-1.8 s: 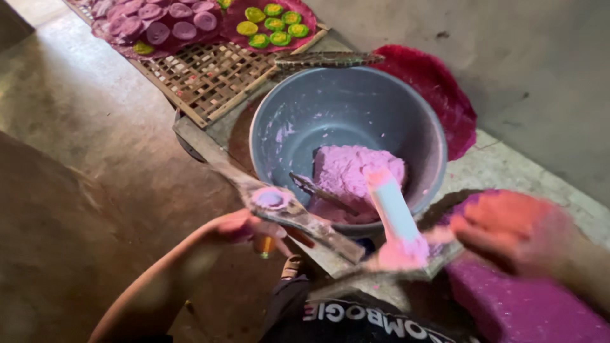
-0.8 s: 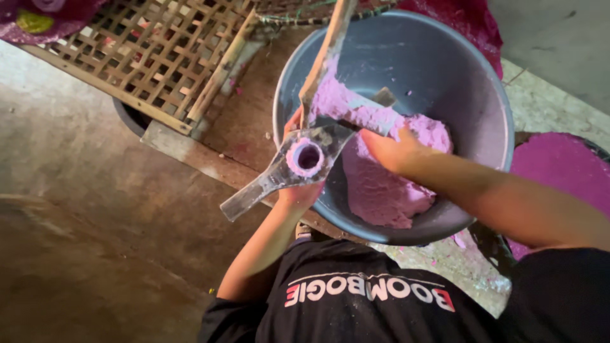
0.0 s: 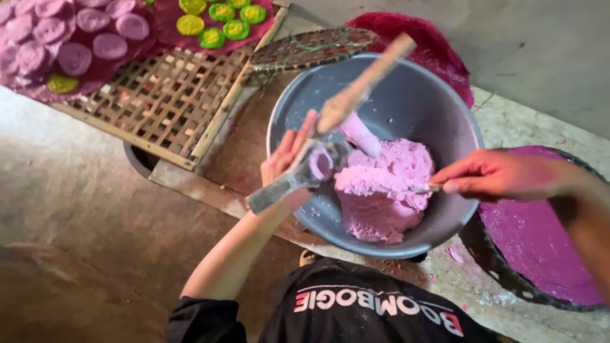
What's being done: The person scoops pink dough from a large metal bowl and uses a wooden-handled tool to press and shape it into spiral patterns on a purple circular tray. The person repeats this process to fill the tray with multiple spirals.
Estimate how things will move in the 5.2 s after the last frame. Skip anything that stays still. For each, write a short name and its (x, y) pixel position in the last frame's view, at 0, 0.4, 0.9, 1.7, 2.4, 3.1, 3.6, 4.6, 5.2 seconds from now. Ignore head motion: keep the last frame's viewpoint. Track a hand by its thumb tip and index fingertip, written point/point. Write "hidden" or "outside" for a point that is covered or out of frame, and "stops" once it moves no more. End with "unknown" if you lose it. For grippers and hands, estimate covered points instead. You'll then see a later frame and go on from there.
wooden plunger with white piston: (341, 110) (377, 159) (354, 110) (366, 120) (348, 63) (608, 166) outside outside outside
press handle with orange nozzle tube: (317, 165) (341, 189) (325, 163) (337, 171) (345, 138) (466, 210) (587, 273) outside (593, 239)
small wooden-handled spatula: (419, 189) (402, 197) (374, 172) (368, 177) (385, 159) (405, 193) (418, 213) stops
left hand: (321, 160)/(313, 117) (355, 188)/(364, 166) (329, 153)/(333, 132) (346, 159)/(336, 122) (359, 136)/(346, 97) (455, 235)/(473, 234) (608, 294)/(603, 263) (603, 201)/outside (552, 176)/(566, 179)
right hand: (443, 190)/(421, 187) (398, 210)/(390, 196) (423, 193)/(412, 171) (410, 198)/(404, 185) (396, 172)/(395, 149) outside outside outside outside

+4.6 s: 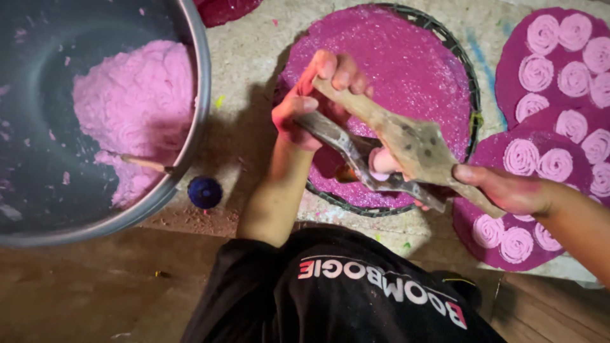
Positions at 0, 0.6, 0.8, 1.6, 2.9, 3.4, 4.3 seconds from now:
wooden plunger with white piston: (415, 148) (379, 133) (383, 144) (415, 152) (456, 173) (510, 195) (400, 110)
press handle with orange nozzle tube: (367, 167) (339, 147) (345, 165) (368, 169) (392, 194) (432, 211) (358, 127)
left hand: (309, 105)/(323, 80) (268, 67)/(284, 68) (260, 76)/(280, 76) (287, 74)/(313, 73) (292, 62)/(344, 73) (336, 60)/(406, 79) (266, 10)/(301, 15)
right hand: (457, 169)/(427, 176) (422, 156)/(400, 177) (427, 166)/(407, 193) (465, 179)/(438, 200) (515, 207)/(461, 224) (549, 240)/(487, 249) (444, 140)/(415, 144)

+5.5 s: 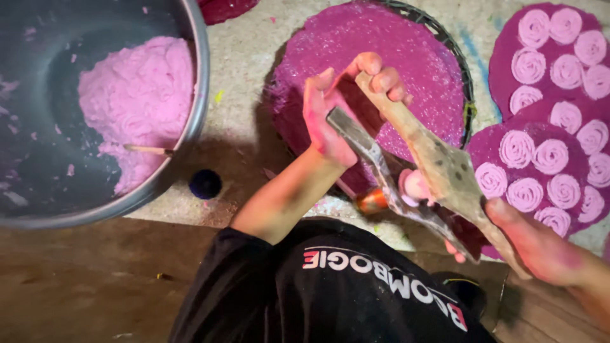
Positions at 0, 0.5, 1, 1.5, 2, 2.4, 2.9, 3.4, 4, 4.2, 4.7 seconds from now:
wooden plunger with white piston: (446, 173) (471, 185) (471, 144) (377, 132) (225, 156) (229, 158) (235, 149) (411, 132) (564, 233) (552, 216) (590, 287)
press handle with orange nozzle tube: (396, 191) (413, 197) (421, 158) (297, 152) (203, 195) (204, 198) (218, 193) (355, 152) (508, 186) (492, 174) (497, 225)
round woven tray with purple mesh: (374, 100) (374, 100) (374, 100) (374, 100) (374, 100) (374, 100) (374, 100) (374, 100) (358, 107) (363, 116) (346, 95)
left hand: (326, 74)/(368, 81) (354, 62)/(401, 74) (371, 29)/(410, 42) (175, 34)/(214, 28) (5, 188)/(15, 165) (1, 189)/(23, 186) (10, 183)/(23, 173) outside/(353, 1) (286, 123)/(269, 90) (293, 151)/(267, 109) (349, 185)/(363, 139)
right hand: (495, 204)/(452, 224) (510, 217)/(465, 237) (505, 178)/(466, 195) (405, 179)/(391, 169) (367, 160)/(368, 154) (361, 136)/(359, 133) (346, 139)/(342, 127) (426, 208)/(392, 172) (472, 256)/(486, 190) (456, 248)/(467, 193) (427, 296)/(465, 240)

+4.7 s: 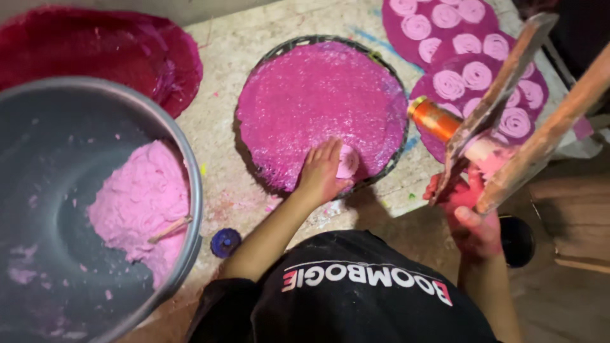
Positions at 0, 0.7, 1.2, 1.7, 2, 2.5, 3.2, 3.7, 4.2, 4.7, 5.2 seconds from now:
wooden plunger with white piston: (548, 133) (378, 125) (341, 124) (321, 136) (314, 142) (305, 138) (306, 136) (319, 115) (305, 152) (333, 113) (284, 127)
press handle with orange nozzle tube: (465, 135) (345, 127) (324, 161) (306, 160) (298, 167) (289, 165) (289, 163) (303, 142) (292, 179) (315, 137) (267, 147)
left hand: (349, 183)/(337, 142) (139, 224)/(117, 201) (230, 111)/(254, 102) (229, 120)/(242, 122) (213, 125)/(231, 127) (193, 124)/(218, 123) (186, 121)/(216, 121) (210, 98)/(238, 95) (192, 139)/(221, 138) (232, 93)/(256, 90) (177, 113)/(207, 102)
right hand: (456, 215)/(455, 162) (391, 185)/(366, 162) (377, 133)/(370, 168) (349, 138)/(358, 161) (350, 145)/(356, 166) (343, 143)/(348, 162) (343, 141)/(350, 160) (355, 122)/(353, 131) (342, 154)/(349, 175) (365, 120)/(370, 138) (319, 131)/(324, 144)

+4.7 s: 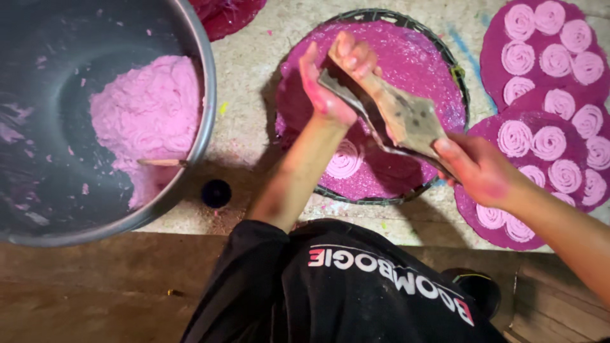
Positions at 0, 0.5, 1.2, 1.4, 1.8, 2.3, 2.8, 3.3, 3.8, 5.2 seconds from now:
wooden plunger with white piston: (410, 119) (351, 112) (381, 98) (412, 104) (442, 119) (475, 133) (482, 137) (442, 116) (370, 123) (365, 137)
press handle with orange nozzle tube: (376, 136) (321, 125) (350, 102) (374, 106) (404, 118) (438, 126) (447, 127) (406, 121) (348, 142) (342, 155)
left hand: (312, 47)/(340, 56) (245, 46)/(281, 47) (310, 154)/(308, 131) (325, 157)/(324, 139) (323, 169)/(331, 148) (315, 178)/(324, 164) (301, 158)/(311, 138) (303, 142)/(292, 123) (277, 65)/(298, 79) (267, 78)/(291, 95)
right hand: (440, 143)/(432, 162) (385, 132)/(380, 146) (410, 129)/(393, 133) (440, 142)/(402, 135) (462, 164)/(415, 149) (488, 178)/(436, 165) (492, 181)/(441, 167) (467, 153)/(423, 159) (402, 131)/(403, 163) (399, 146)/(405, 176)

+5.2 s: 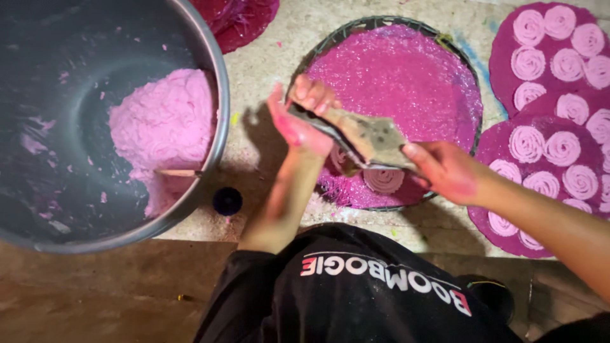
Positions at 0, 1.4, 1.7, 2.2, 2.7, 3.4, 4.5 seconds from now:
wooden plunger with white piston: (374, 138) (373, 141) (401, 141) (372, 85) (395, 150) (337, 212) (131, 214)
press handle with orange nozzle tube: (351, 157) (347, 164) (375, 158) (339, 105) (365, 160) (311, 179) (201, 147)
left hand: (276, 84)/(300, 100) (255, 59)/(282, 79) (306, 56)/(326, 76) outside/(280, 2) (308, 59)/(324, 82) (338, 194)/(348, 177) (134, 280)/(159, 262)
right hand: (407, 146)/(415, 176) (417, 156)/(418, 193) (438, 155)/(437, 193) (414, 110)/(411, 139) (430, 165)/(416, 192) (403, 245)/(402, 198) (345, 134)/(331, 88)

